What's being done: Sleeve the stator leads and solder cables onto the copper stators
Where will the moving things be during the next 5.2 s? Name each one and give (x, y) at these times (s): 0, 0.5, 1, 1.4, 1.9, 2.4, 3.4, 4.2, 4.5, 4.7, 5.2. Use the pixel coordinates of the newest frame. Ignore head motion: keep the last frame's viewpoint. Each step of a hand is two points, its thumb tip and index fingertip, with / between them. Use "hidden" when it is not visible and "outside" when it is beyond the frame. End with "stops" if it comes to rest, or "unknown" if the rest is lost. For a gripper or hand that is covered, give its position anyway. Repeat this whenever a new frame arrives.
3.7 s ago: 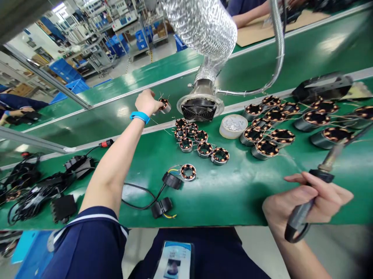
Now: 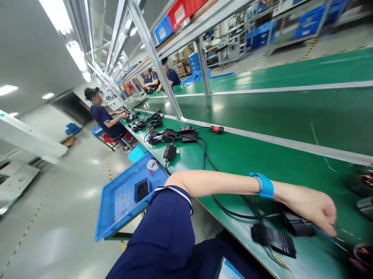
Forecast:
copper-wound stator: hidden hidden outside outside outside outside outside outside outside (344, 181) (346, 159)
black round cap with cable: (296, 222) (302, 225) (298, 220) (304, 219) (311, 222) (325, 234) (323, 226) (329, 225) (317, 195) (297, 164) (307, 160)
left hand: (334, 235)/(316, 226) (334, 241)/(311, 224) (347, 243)/(331, 231) (358, 231)/(325, 232) (347, 239)/(345, 232) outside/(352, 247) outside/(332, 237) (368, 244)/(341, 235) (341, 200)/(321, 196) (316, 164)/(301, 162) (356, 159)/(363, 157)

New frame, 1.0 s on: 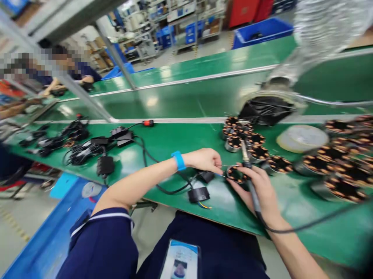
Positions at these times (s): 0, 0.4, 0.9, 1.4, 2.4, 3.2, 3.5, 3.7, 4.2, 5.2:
grey soldering iron: (249, 177) (251, 175) (251, 175) (251, 176) (251, 176) (251, 175) (259, 178) (281, 180) (303, 176) (292, 174)
copper-wound stator: (237, 174) (241, 172) (242, 172) (243, 172) (243, 172) (241, 173) (227, 160) (213, 140) (213, 126) (214, 127)
black round cap with cable: (205, 175) (208, 173) (210, 173) (215, 177) (212, 173) (213, 171) (205, 155) (195, 138) (198, 133) (198, 133)
thin solder wire: (205, 112) (205, 112) (205, 112) (205, 112) (205, 112) (205, 112) (205, 112) (205, 112) (205, 112) (208, 97)
left hand: (224, 175)/(218, 172) (225, 166)/(217, 174) (223, 174)/(223, 169) (239, 179)/(226, 176) (231, 174)/(219, 176) (228, 171)/(221, 172) (215, 152)/(210, 153) (204, 134)/(199, 135) (218, 123)/(220, 121) (217, 104)/(215, 108)
right hand: (234, 180)/(239, 167) (236, 178)/(239, 166) (236, 178)/(239, 166) (236, 177)/(239, 166) (234, 176)/(240, 166) (232, 177)/(238, 164) (236, 177)/(246, 166) (262, 174)/(271, 167) (280, 170)/(295, 163) (275, 169)/(283, 159)

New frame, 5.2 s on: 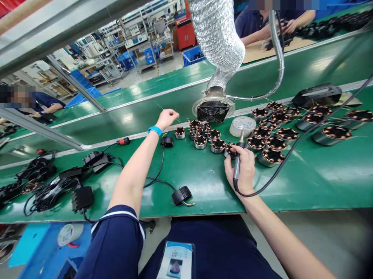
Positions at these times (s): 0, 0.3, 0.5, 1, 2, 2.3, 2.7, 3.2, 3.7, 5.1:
grey soldering iron: (239, 155) (239, 158) (227, 164) (223, 173) (219, 173) (213, 167) (207, 168) (209, 166) (205, 167) (206, 169)
copper-wound stator: (231, 150) (229, 155) (216, 160) (204, 164) (205, 163) (202, 162) (201, 166) (202, 164) (198, 166) (201, 165)
black round cap with cable: (181, 195) (181, 195) (181, 195) (185, 180) (188, 170) (186, 165) (186, 170) (186, 168) (185, 180) (185, 179)
thin solder wire: (166, 111) (161, 132) (165, 177) (157, 159) (162, 128) (154, 132) (152, 135) (149, 120) (148, 120) (152, 115)
left hand: (178, 114)/(177, 117) (163, 123)/(169, 130) (193, 207)/(186, 213) (191, 193)/(186, 194) (195, 169)/(196, 170) (193, 168)/(195, 167) (192, 172)/(193, 172) (188, 175)/(192, 170) (191, 171)/(192, 173) (192, 167)/(191, 170)
right hand: (229, 155)/(231, 145) (228, 158)/(230, 148) (218, 164)/(217, 154) (212, 173)/(210, 165) (208, 174)/(207, 167) (203, 168)/(203, 160) (196, 169)/(196, 162) (195, 169)/(199, 159) (193, 172)/(193, 161) (193, 171)/(195, 161)

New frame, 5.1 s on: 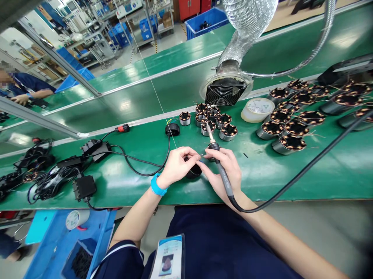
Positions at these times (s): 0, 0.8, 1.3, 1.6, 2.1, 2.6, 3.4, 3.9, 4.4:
grey soldering iron: (219, 159) (221, 153) (231, 148) (249, 157) (247, 159) (246, 159) (250, 157) (228, 144) (216, 146)
black round cap with cable: (194, 170) (195, 166) (196, 155) stops
thin solder wire: (156, 93) (164, 91) (166, 95) (170, 104) (170, 104) (170, 103) (170, 103) (169, 104) (164, 107)
left hand: (201, 157)/(199, 160) (205, 157)/(201, 161) (202, 144)/(201, 148) (201, 142)/(201, 147) (202, 142)/(201, 147) (202, 142)/(202, 148) (202, 142)/(202, 147) (203, 144)/(202, 149) (202, 147)/(202, 150)
right hand: (202, 161)/(206, 150) (208, 154)/(209, 145) (219, 145)/(219, 139) (239, 149)/(229, 151) (233, 151)/(224, 154) (232, 151)/(223, 153) (238, 150)/(229, 151) (217, 141)/(215, 133) (210, 144)/(204, 135)

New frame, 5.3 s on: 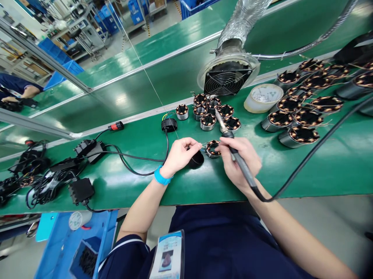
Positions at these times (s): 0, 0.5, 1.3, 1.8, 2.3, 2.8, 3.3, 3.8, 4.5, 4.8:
grey soldering iron: (234, 150) (247, 168) (253, 166) (235, 153) (217, 147) (221, 153) (217, 156) (225, 150) (248, 178) (244, 179)
right hand: (221, 147)/(219, 140) (231, 160)/(223, 159) (239, 158)/(229, 156) (223, 147)/(218, 140) (209, 145)/(202, 135) (210, 152)/(207, 141) (209, 153)/(203, 144) (213, 148)/(213, 139) (235, 168)/(227, 167) (229, 169)/(222, 170)

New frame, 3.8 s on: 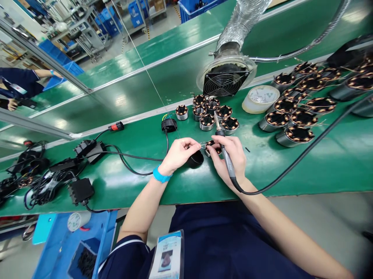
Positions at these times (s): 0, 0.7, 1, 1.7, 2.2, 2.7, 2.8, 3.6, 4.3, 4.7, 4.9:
grey soldering iron: (224, 149) (246, 175) (242, 177) (245, 174) (233, 158) (217, 150) (218, 149) (231, 159) (227, 154) (229, 157) (229, 156)
black round cap with cable: (195, 160) (195, 161) (195, 161) (195, 160) (195, 161) (190, 162) (190, 161) (194, 152) (189, 156) stops
thin solder wire: (155, 89) (153, 90) (154, 90) (155, 90) (153, 89) (140, 62) (142, 56) (157, 63) (135, 52) (148, 52) (150, 70)
left hand: (203, 145)/(200, 150) (203, 146)/(200, 151) (203, 146)/(200, 151) (203, 146)/(200, 150) (203, 145)/(200, 149) (203, 147)/(197, 151) (201, 148)/(195, 152) (211, 149)/(202, 149) (214, 154)/(199, 149) (210, 153)/(203, 152) (205, 156)/(200, 151)
right hand: (213, 147)/(212, 138) (234, 166)/(226, 165) (228, 167)/(221, 168) (235, 165)/(226, 165) (221, 153)/(220, 144) (208, 151)/(207, 138) (208, 152)/(208, 138) (208, 156)/(216, 137) (209, 154)/(216, 138) (207, 156)/(216, 135) unknown

